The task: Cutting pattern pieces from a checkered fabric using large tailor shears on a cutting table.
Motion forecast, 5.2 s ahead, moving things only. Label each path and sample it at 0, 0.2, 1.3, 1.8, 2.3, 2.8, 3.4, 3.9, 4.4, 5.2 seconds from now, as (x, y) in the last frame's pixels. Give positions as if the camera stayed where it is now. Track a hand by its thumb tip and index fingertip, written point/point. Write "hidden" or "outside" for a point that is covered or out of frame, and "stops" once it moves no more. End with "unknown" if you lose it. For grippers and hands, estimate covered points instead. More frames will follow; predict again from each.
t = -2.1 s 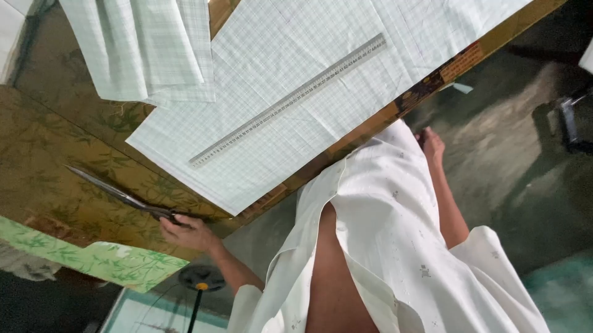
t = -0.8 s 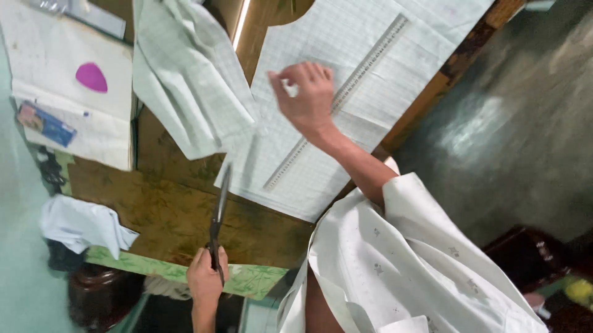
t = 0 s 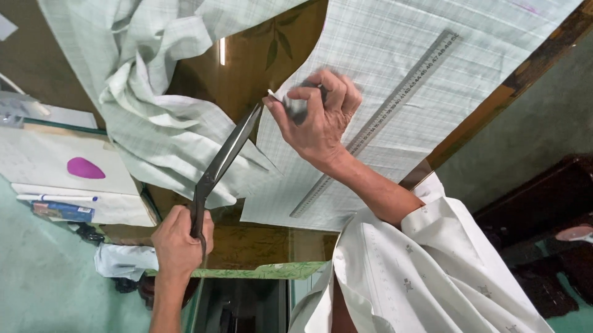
large tailor shears: (213, 174) (224, 163) (257, 140) (258, 138) (257, 140) stops
pale checkered fabric: (371, 60) (371, 62) (359, 58) stops
left hand: (203, 211)/(194, 228) (210, 200)/(198, 218) (240, 179)/(236, 192) (244, 174)/(240, 189) (244, 177)/(240, 190) (242, 175)/(236, 192) (244, 177)/(241, 190) (242, 180)/(237, 193) (242, 176)/(239, 192) (245, 178)/(243, 192)
right hand: (267, 98)/(294, 97) (282, 91)/(293, 95) (292, 87)/(294, 94) (291, 82)/(292, 88) stops

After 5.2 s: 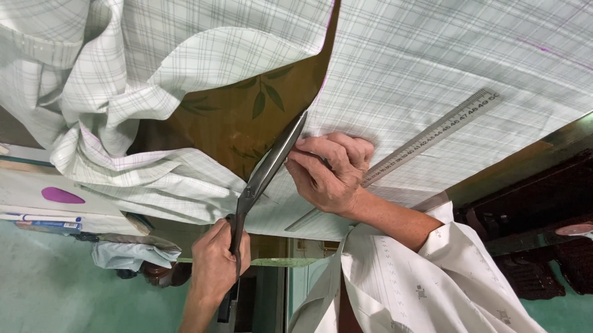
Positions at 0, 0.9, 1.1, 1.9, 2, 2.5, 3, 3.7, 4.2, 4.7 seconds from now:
large tailor shears: (254, 187) (256, 185) (257, 186) (260, 187) (259, 188) (259, 188) (264, 187) (267, 187) (259, 191) (258, 192)
left hand: (237, 229)/(235, 246) (243, 228)/(241, 237) (244, 227)/(241, 240) (245, 227)/(244, 243) (245, 228)/(243, 247) (245, 232)/(240, 246) (252, 225)/(248, 241) (254, 226)/(251, 244) (253, 235)/(246, 244) (248, 236)/(241, 248)
right hand: (291, 149)/(291, 154) (291, 150)/(294, 158) (289, 151)/(294, 157) (289, 150)/(293, 156) (289, 150)/(293, 156) (292, 152)/(297, 163) (292, 152)/(297, 160) (292, 152)/(296, 159) (293, 155)/(293, 161) (288, 160)/(294, 164)

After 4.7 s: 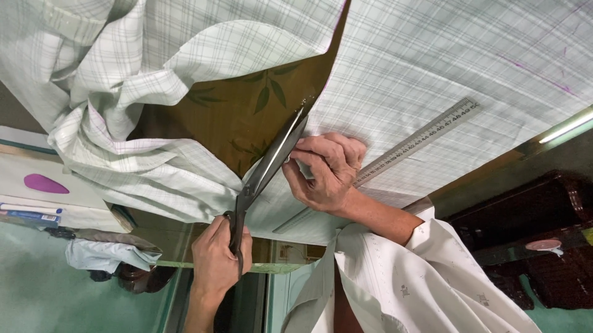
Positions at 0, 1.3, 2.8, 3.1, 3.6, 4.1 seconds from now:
large tailor shears: (253, 187) (257, 182) (260, 180) (236, 237) (301, 278) (363, 283)
pale checkered fabric: (372, 87) (373, 89) (377, 87) (396, 77) stops
left hand: (241, 230)/(234, 241) (242, 223)/(237, 236) (249, 220)/(244, 236) (245, 264)/(246, 278) (328, 300)/(331, 321) (388, 293)/(396, 306)
right hand: (288, 153)/(294, 157) (289, 149)/(295, 155) (288, 147)/(292, 151) (270, 163)/(280, 158) (300, 259)/(293, 263) (325, 256)/(317, 258)

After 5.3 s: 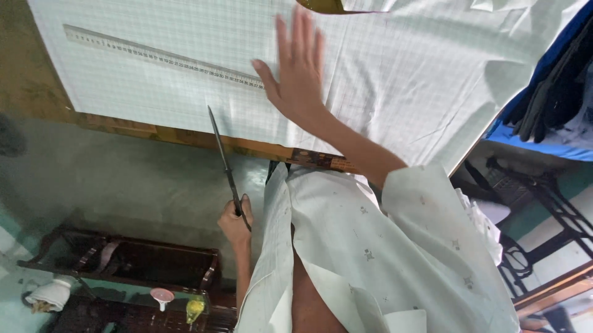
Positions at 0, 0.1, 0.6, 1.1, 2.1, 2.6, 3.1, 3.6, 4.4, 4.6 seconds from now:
large tailor shears: (229, 173) (229, 172) (233, 171) (229, 184) (288, 205) (325, 203) (332, 190) (332, 185) (332, 186) (331, 190)
pale checkered fabric: (329, 69) (329, 69) (329, 69) (329, 69) (329, 69) (329, 69) (349, 138) (346, 133) (343, 126) (341, 131)
left hand: (244, 197)/(243, 217) (245, 197)/(245, 214) (250, 196)/(253, 212) (243, 206)/(244, 221) (280, 235)/(276, 241) (320, 237)/(316, 242) (327, 218)/(324, 226) (325, 212)/(323, 221) (325, 213)/(322, 225) (324, 220)/(320, 232)
right hand: (254, 61)/(280, 17) (295, 74)/(317, 36) (447, 111)/(477, 97) (432, 155)/(441, 145) (404, 168)/(406, 164) (356, 175)/(362, 172) (352, 157)/(358, 156) (356, 156)/(357, 156) stops

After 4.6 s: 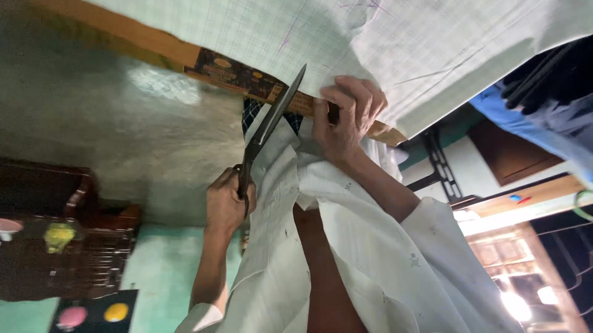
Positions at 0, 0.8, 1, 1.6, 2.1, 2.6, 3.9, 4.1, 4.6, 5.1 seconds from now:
large tailor shears: (261, 135) (265, 183) (275, 188) (360, 152) (397, 124) (393, 97) (394, 85) (396, 85) (391, 88) (398, 82)
pale checkered fabric: (352, 42) (454, 36) (474, 0) outside outside outside outside outside stops
left hand: (246, 179)/(239, 195) (263, 216)/(265, 232) (279, 218)/(279, 231) (377, 188)/(383, 202) (425, 162)/(434, 173) (429, 134)/(440, 142) (425, 124)/(437, 135) (425, 122)/(436, 133) (420, 126)/(430, 138) (426, 120)/(436, 136)
right hand: (323, 90)/(323, 91) (322, 137)/(331, 124) (325, 131)/(339, 126) (348, 85)/(361, 86) (352, 85)/(365, 88) (351, 91)/(369, 92) (346, 84)/(361, 90) stops

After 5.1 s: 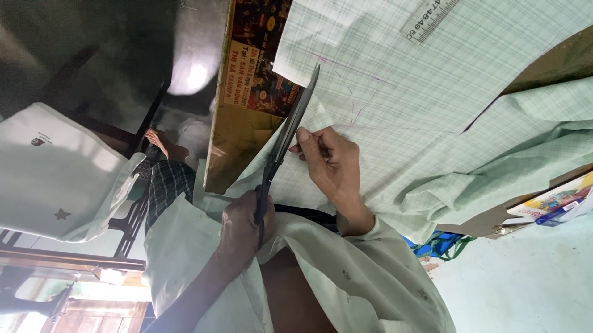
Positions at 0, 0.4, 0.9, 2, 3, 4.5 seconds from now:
large tailor shears: (278, 156) (276, 159) (276, 158) (276, 157) (276, 157) (171, 18)
pale checkered fabric: (431, 109) (430, 109) (430, 108) (431, 106) (432, 105) (354, 153)
left hand: (268, 198)/(261, 213) (264, 200)/(259, 216) (262, 199)/(259, 216) (265, 202)/(261, 216) (263, 202)/(261, 214) (22, 2)/outside
right hand: (304, 131)/(300, 143) (306, 131)/(301, 143) (305, 131)/(301, 141) (305, 129)/(300, 139) (304, 127)/(300, 136) (313, 153)/(341, 152)

